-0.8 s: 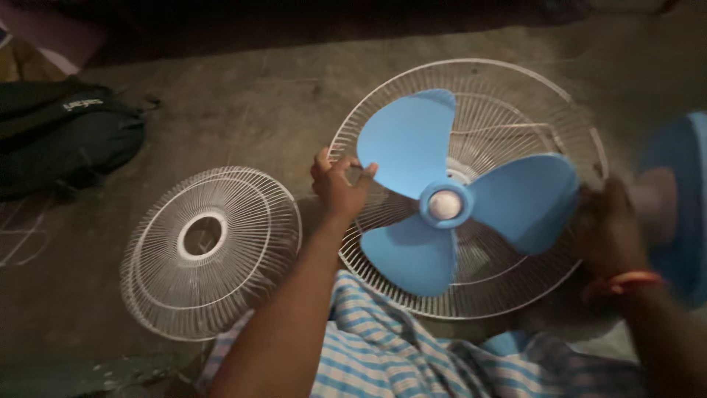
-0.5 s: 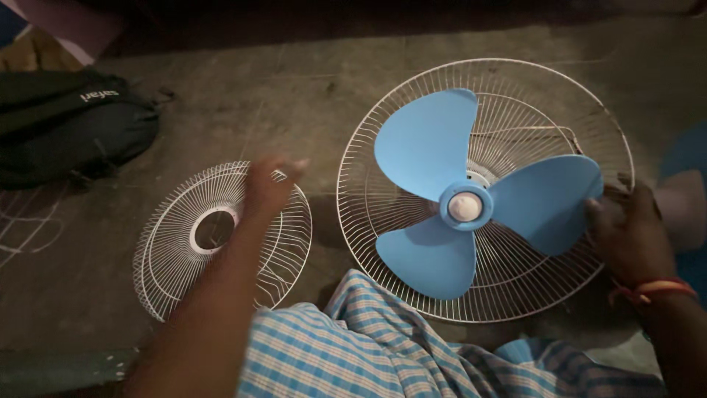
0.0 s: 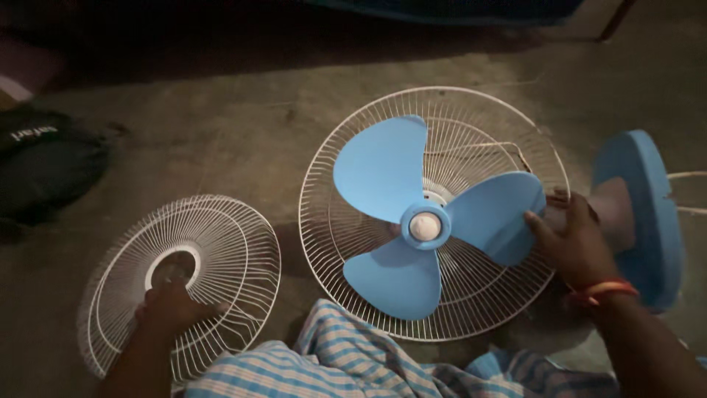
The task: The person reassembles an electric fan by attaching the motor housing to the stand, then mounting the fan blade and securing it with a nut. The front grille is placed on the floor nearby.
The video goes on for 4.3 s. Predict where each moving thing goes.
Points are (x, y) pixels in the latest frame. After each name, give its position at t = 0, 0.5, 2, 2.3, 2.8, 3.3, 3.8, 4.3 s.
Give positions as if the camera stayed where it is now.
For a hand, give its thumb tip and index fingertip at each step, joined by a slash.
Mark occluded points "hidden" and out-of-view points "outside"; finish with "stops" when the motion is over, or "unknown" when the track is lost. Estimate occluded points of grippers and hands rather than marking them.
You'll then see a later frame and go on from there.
white wire front grille: (177, 283) (157, 232) (201, 295) stops
green-handled screwdriver: hidden (616, 315) hidden (680, 332) outside (676, 224) (677, 193) (679, 209)
left hand: (225, 309)/(177, 270) (231, 250)/(172, 234) (241, 266)/(205, 282) (242, 255)/(204, 265) (328, 214)/(305, 215) (303, 227)/(304, 229) (299, 233)/(308, 234) (313, 223)/(301, 230)
right hand: (524, 211)/(555, 187) (597, 181)/(611, 169) (641, 263)/(655, 280) (668, 245)/(686, 266) (673, 199)/outside (617, 263)/(635, 252) (616, 213)/(640, 227) (607, 235)/(624, 238)

